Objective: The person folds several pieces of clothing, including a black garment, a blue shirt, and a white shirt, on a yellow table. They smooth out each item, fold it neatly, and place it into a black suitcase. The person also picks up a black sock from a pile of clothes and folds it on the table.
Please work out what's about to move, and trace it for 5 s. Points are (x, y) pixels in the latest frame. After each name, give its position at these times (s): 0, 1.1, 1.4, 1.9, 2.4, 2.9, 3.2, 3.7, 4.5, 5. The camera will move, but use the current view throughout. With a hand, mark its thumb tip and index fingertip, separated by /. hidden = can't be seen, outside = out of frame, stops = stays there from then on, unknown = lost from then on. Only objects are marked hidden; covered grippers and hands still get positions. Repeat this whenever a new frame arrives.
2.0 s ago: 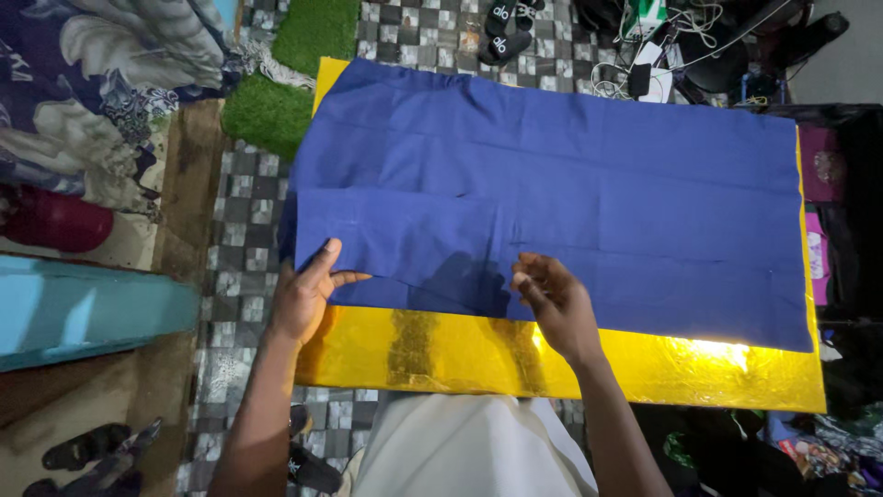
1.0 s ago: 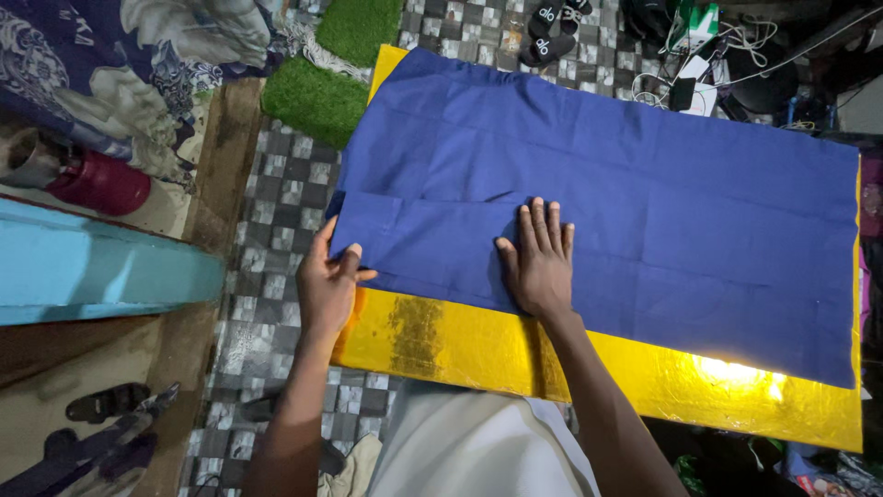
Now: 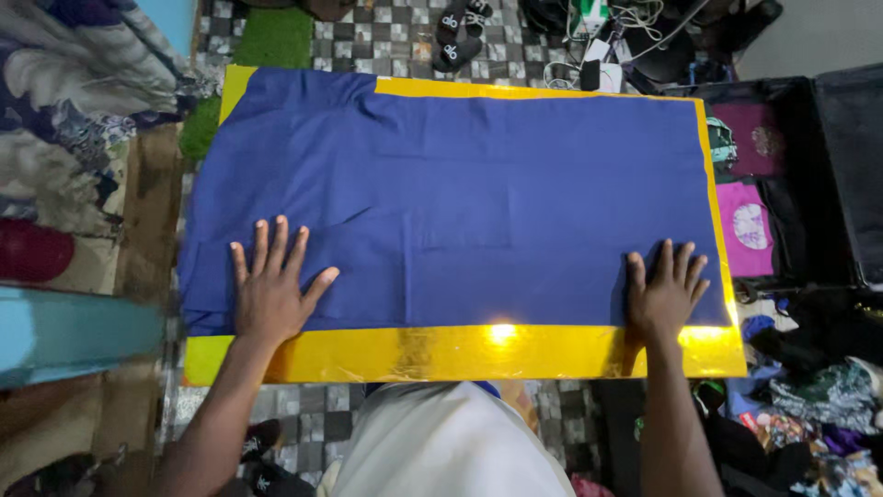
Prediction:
blue long-sleeved shirt: (455, 210) (456, 228) (467, 239) (434, 235) (442, 264) (430, 270) (463, 266) (460, 252) (426, 258) (441, 269)
left hand: (333, 274)/(302, 230) (329, 191)/(305, 179) (305, 80)/(275, 80) (249, 119)/(249, 119) (231, 223)/(217, 224) (313, 203)/(276, 196) (467, 208)/(412, 177) (365, 185)/(327, 173) (387, 234)/(382, 220) (274, 209)/(258, 186)
right hand: (635, 258)/(670, 241) (675, 222)/(688, 204) (664, 152)/(664, 122) (700, 184)/(691, 170) (706, 264)/(704, 234) (702, 244)/(702, 213) (595, 198)/(638, 178) (625, 177)/(668, 159) (548, 173)/(532, 170) (525, 204)/(517, 187)

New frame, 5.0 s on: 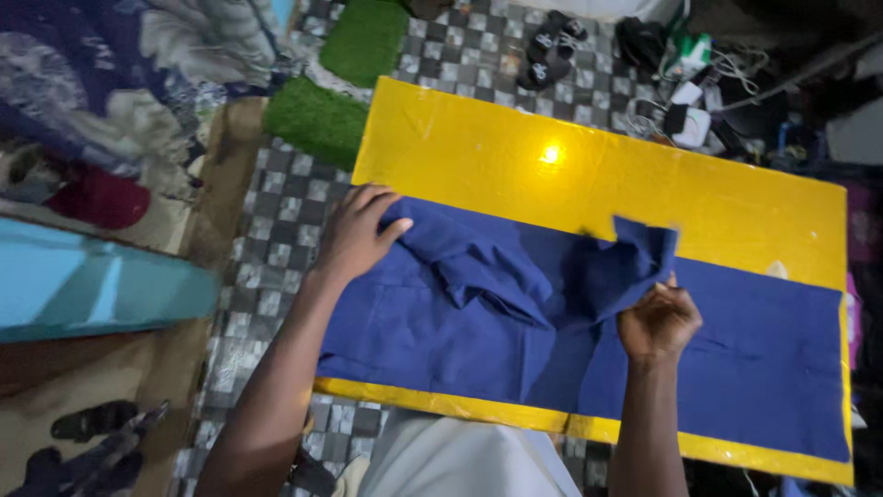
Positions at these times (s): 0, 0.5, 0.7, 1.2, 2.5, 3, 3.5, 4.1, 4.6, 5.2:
blue long-sleeved shirt: (573, 329) (583, 322) (574, 320) (583, 328) (582, 320) (579, 322) (584, 333) (560, 330) (561, 332) (593, 361)
left hand: (409, 224)/(396, 196) (407, 226)/(398, 194) (449, 249)/(428, 228) (445, 275)/(435, 268) (380, 185)/(378, 202) (379, 191)/(371, 196) (491, 270)/(470, 221) (529, 281)/(508, 232) (538, 292)/(520, 242) (511, 287)/(540, 268)
right hand: (663, 279)/(659, 260) (756, 308)/(754, 292) (707, 297)/(701, 293) (743, 292)/(738, 286) (537, 334)/(531, 313) (492, 329)/(479, 309) (647, 325)/(661, 308) (710, 302)/(709, 304) (694, 289)/(705, 293) (634, 317)/(623, 280)

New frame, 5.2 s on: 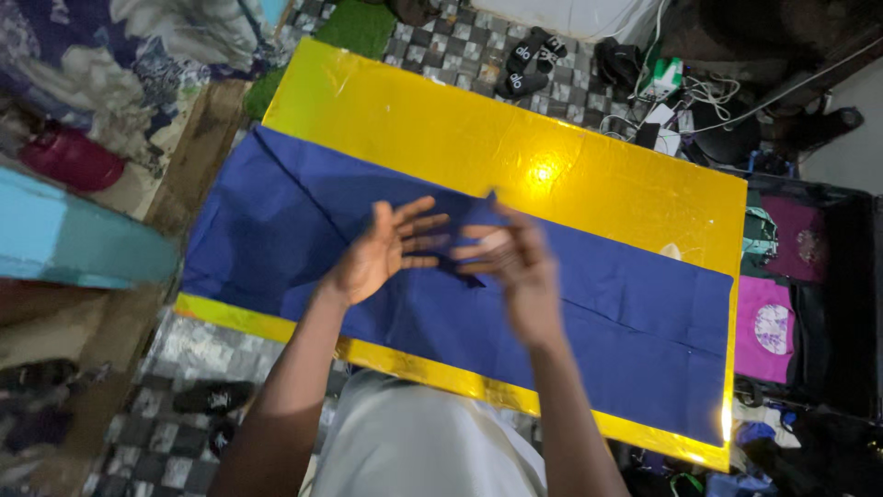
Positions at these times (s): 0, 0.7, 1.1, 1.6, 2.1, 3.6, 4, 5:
blue long-sleeved shirt: (462, 293) (467, 281) (483, 289) (471, 280) (459, 286) (449, 286) (436, 278) (435, 272)
left hand: (380, 212)/(425, 206) (293, 170)/(310, 146) (295, 180)/(301, 153) (386, 209)/(385, 180) (461, 281)/(462, 225) (423, 211)/(469, 217) (363, 193)/(385, 196) (347, 198)/(346, 176)
right hand: (499, 247)/(499, 217) (399, 252)/(401, 234) (428, 218)/(435, 193) (489, 270)/(488, 241) (724, 328)/(767, 351) (497, 252)/(496, 238) (351, 231)/(364, 206) (505, 258)/(524, 246)

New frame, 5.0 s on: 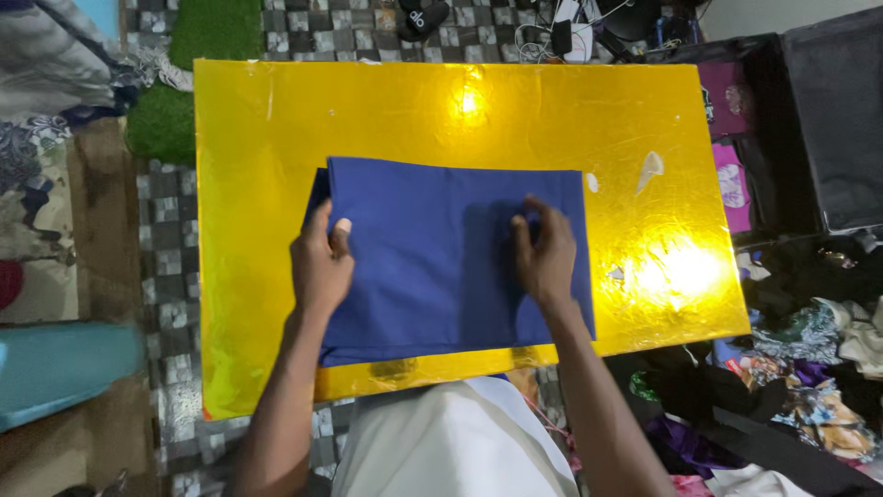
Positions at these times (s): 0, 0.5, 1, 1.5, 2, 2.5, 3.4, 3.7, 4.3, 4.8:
blue long-sleeved shirt: (455, 260) (443, 254) (417, 235) (405, 227) (422, 252) (422, 251) (420, 244) (420, 244) (424, 238) (436, 253)
left hand: (344, 221)/(332, 199) (342, 245)/(321, 217) (316, 277)/(274, 275) (296, 274)/(257, 284) (445, 324)/(446, 318) (395, 307)/(413, 309) (383, 250)/(341, 210) (398, 282)/(359, 233) (391, 304)/(364, 241) (428, 232)/(427, 202)
right hand: (517, 221)/(530, 203) (518, 202)/(543, 176) (488, 335)/(484, 295) (495, 293)/(486, 284) (514, 302)/(501, 287) (509, 285)/(487, 271) (472, 237)/(485, 191) (477, 246)/(503, 210) (523, 260)/(565, 239) (550, 279)/(552, 257)

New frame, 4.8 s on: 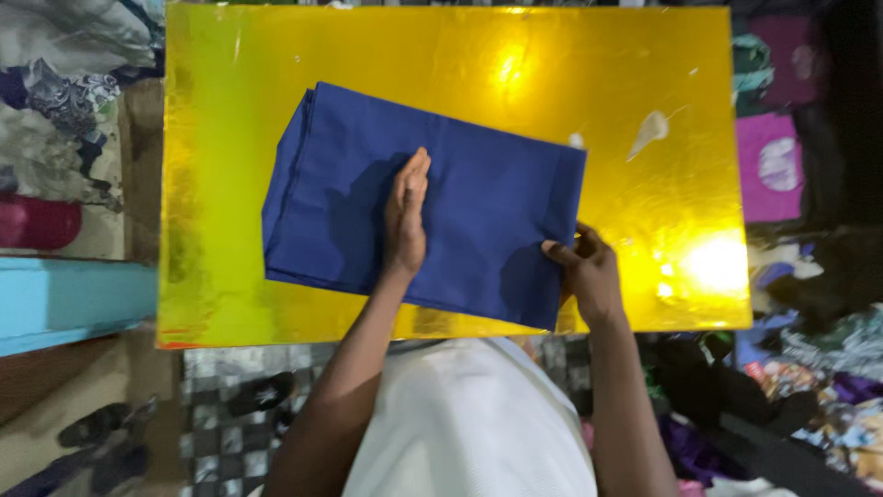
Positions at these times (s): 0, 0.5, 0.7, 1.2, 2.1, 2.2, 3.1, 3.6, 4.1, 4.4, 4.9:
blue long-sleeved shirt: (425, 207) (487, 216) (443, 208) (416, 188) (444, 222) (448, 212) (459, 225) (512, 112) (476, 184) (488, 178) (488, 186)
left hand: (409, 180)/(419, 153) (450, 187)/(474, 163) (485, 197)/(498, 201) (378, 158)/(391, 134) (396, 268)/(382, 225) (417, 220)/(406, 174) (421, 163)/(425, 127) (419, 117)/(418, 94) (405, 208)/(411, 192) (473, 182)/(440, 126) (453, 173)/(423, 135)
right hand: (548, 245)/(557, 223) (591, 227)/(584, 178) (504, 219)/(512, 166) (389, 211)/(398, 172) (475, 183)/(522, 140) (452, 211)/(502, 174) (536, 206)/(545, 175) (612, 152)/(622, 126) (532, 253)/(545, 212) (518, 176)/(554, 142) (545, 177)/(583, 163)

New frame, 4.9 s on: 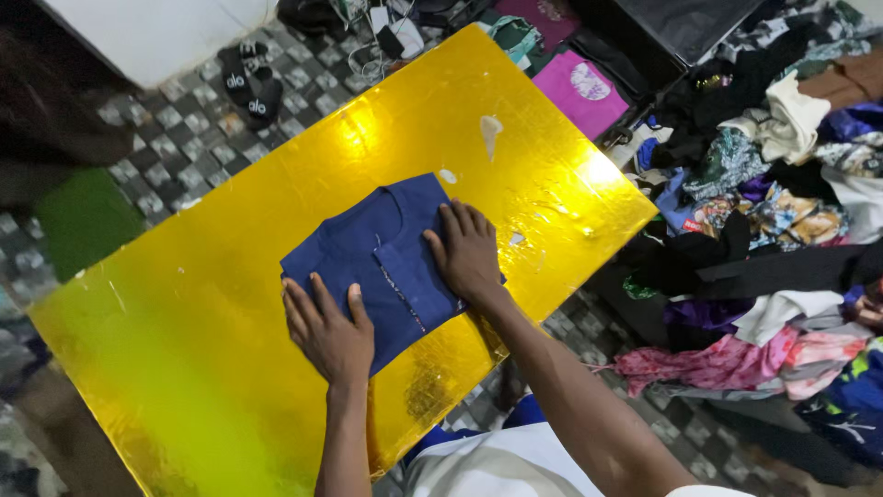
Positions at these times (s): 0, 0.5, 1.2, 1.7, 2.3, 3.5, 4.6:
blue long-sleeved shirt: (389, 272) (470, 306) (616, 281) (715, 118) (699, 58) outside outside
left hand: (354, 286)/(310, 275) (430, 323)/(366, 333) (580, 272)/(552, 248) (678, 43)/(683, 59) (606, 46)/(620, 39) outside outside
right hand: (425, 233)/(444, 203) (520, 264)/(539, 231) (678, 246)/(654, 235) (792, 152)/(769, 158) (752, 46)/(733, 35) (580, 25)/(581, 25) (595, 6)/outside

